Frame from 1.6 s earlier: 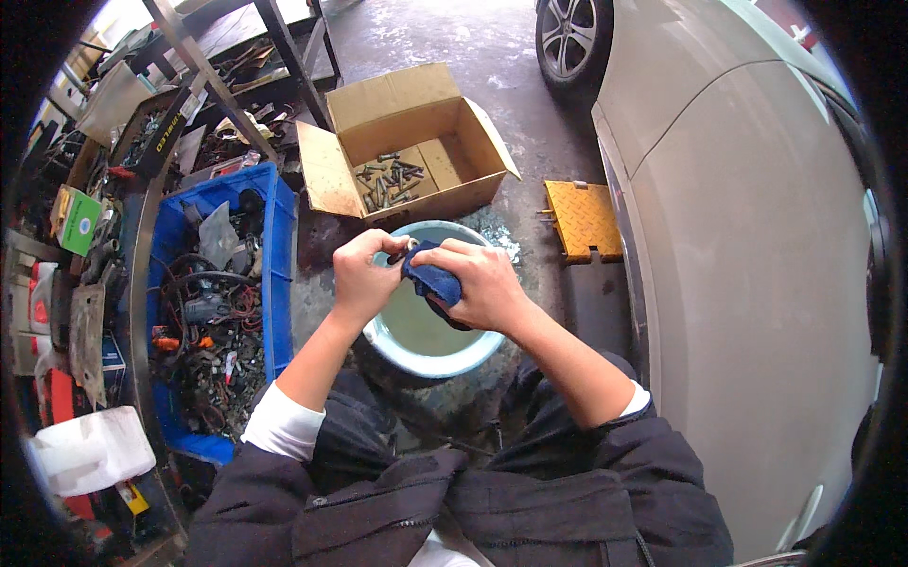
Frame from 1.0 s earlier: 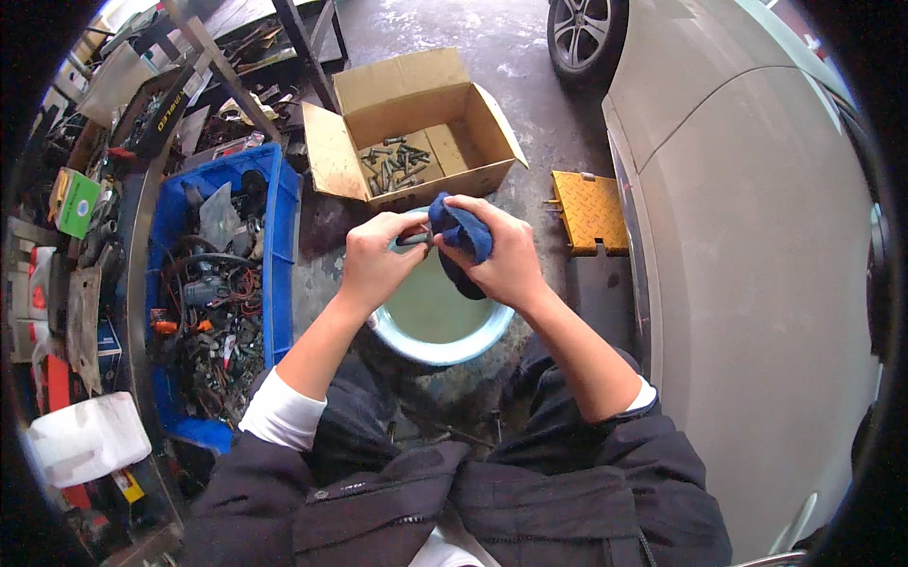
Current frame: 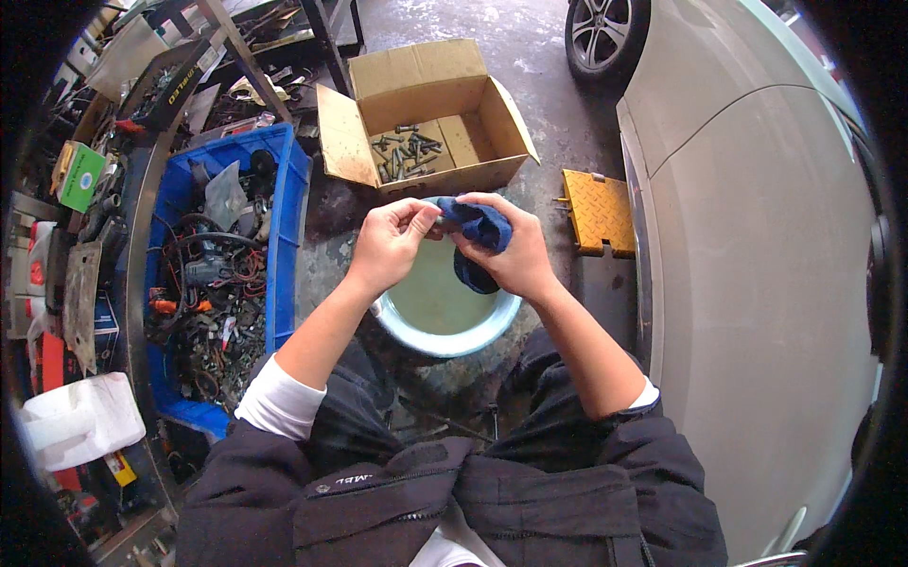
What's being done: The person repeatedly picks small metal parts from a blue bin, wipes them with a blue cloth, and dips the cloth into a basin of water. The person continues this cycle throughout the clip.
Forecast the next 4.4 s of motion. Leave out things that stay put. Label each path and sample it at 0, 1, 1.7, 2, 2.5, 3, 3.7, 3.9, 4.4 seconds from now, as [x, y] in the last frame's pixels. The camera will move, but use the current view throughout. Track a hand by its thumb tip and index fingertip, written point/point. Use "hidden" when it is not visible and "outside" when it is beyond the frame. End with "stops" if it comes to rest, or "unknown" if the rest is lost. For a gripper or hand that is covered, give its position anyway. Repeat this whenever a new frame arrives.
blue cloth: [478, 237] [482, 242] [474, 239] [479, 238] [483, 233] [493, 221] [458, 272] [445, 277] [443, 278]
dark metal bolt: [438, 221] [441, 221] [441, 220] [442, 220] [429, 203] [437, 183] [447, 161] stops
left hand: [437, 213]/[439, 214] [438, 226]/[437, 216] [441, 228]/[428, 224] [453, 229]/[443, 220] [429, 207]/[426, 211] [432, 206]/[431, 185] [446, 281]/[438, 244] [449, 294]/[435, 267] [435, 307]/[438, 275]
right hand: [457, 237]/[462, 201] [461, 244]/[462, 211] [464, 245]/[463, 208] [462, 245]/[466, 201] [465, 235]/[469, 200] [477, 224]/[492, 188] [448, 258]/[462, 241] [449, 275]/[453, 259] [448, 309]/[442, 273]

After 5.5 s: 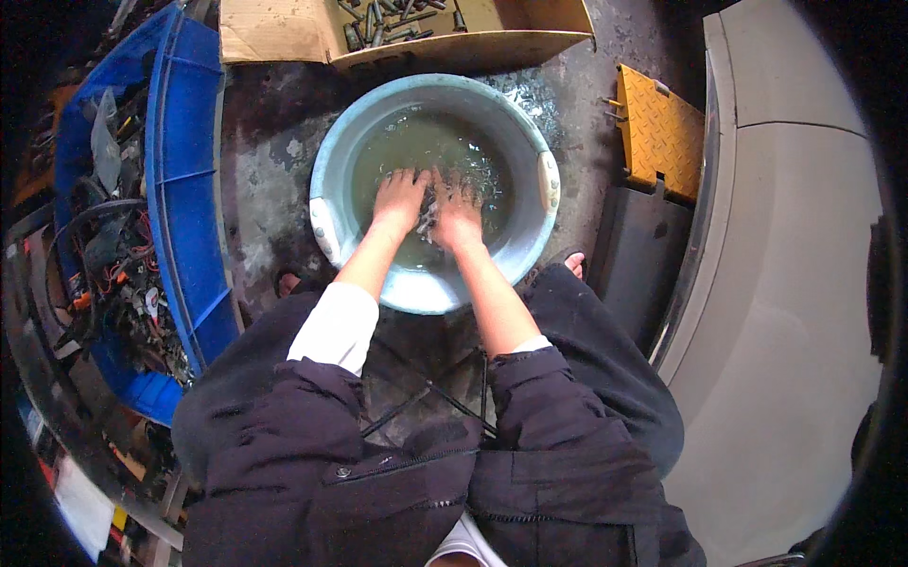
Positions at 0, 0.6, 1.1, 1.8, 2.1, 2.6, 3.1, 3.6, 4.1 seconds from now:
blue cloth: [427, 203] [429, 159] [459, 153] [465, 155] [467, 193] [465, 202] [465, 194] [473, 168] [452, 196]
left hand: [413, 216]/[424, 173] [407, 187]/[423, 130] [458, 224]/[452, 87] [445, 184]/[438, 99] [451, 229]/[451, 164] [451, 200]/[456, 171] [457, 188]/[457, 175] [439, 207]/[474, 119] [469, 230]/[471, 205]
right hand: [431, 226]/[438, 168] [442, 180]/[453, 146] [471, 162]/[487, 83] [462, 211]/[465, 100] [484, 191]/[452, 121] [468, 205]/[476, 173] [453, 215]/[472, 193] [493, 189]/[505, 159] [492, 190]/[496, 175]

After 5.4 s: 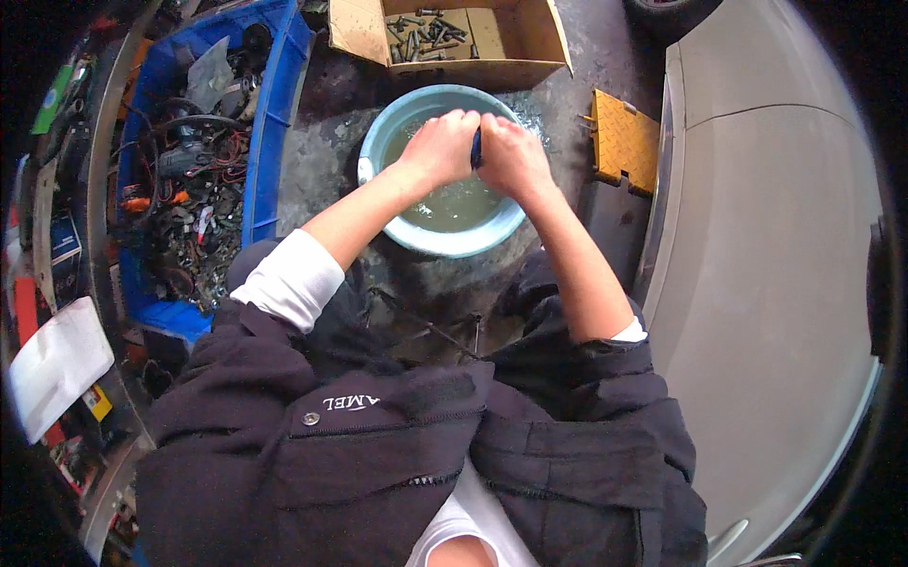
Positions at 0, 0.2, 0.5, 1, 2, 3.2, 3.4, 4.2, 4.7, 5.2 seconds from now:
blue cloth: [477, 147] [480, 138] [492, 149] [494, 137] [484, 166] [498, 110] [503, 118] [453, 141] [433, 167] [426, 147]
dark metal bolt: hidden hidden hidden hidden hidden hidden hidden hidden [210, 210] [223, 163]
left hand: [467, 151]/[469, 131] [463, 147]/[472, 110] [468, 149]/[519, 98] [500, 132]/[491, 73] [475, 176]/[478, 156] [498, 140]/[491, 93] [498, 148]/[497, 105] [253, 179]/[252, 164] [226, 218]/[218, 218] [218, 163]/[212, 161]
right hand: [488, 155]/[488, 137] [491, 149]/[489, 115] [487, 172]/[489, 121] [511, 152]/[512, 125] [483, 178]/[494, 161] [467, 127]/[476, 113] [473, 127]/[481, 122] [430, 153]/[468, 102] [424, 186]/[437, 132] [415, 149]/[433, 109]

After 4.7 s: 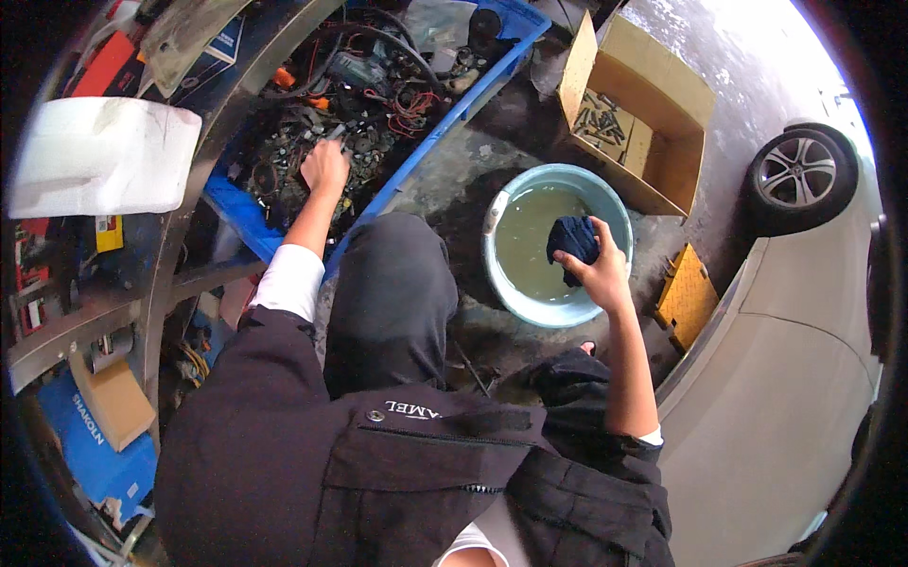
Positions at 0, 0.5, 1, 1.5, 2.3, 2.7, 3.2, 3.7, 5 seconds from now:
blue cloth: [573, 245] [593, 233] [673, 259] [654, 273] [665, 266] [662, 258] [668, 268] [687, 272] [668, 273]
dark metal bolt: [335, 135] [427, 115] [669, 215] [643, 228] [638, 239] [634, 237] [635, 243] [649, 250] [644, 233]
left hand: [345, 152]/[336, 147] [426, 111]/[416, 103] [668, 230]/[674, 195] [626, 254]/[668, 215] [622, 257]/[658, 224] [622, 257]/[652, 220] [620, 261]/[657, 225] [629, 268]/[664, 228] [624, 256]/[667, 217]
right hand: [560, 256]/[590, 219] [592, 232]/[609, 205] [667, 252]/[691, 229] [646, 276]/[673, 235] [642, 280]/[668, 248] [641, 274]/[668, 242] [648, 280]/[678, 248] [661, 276]/[696, 248] [649, 284]/[678, 250]

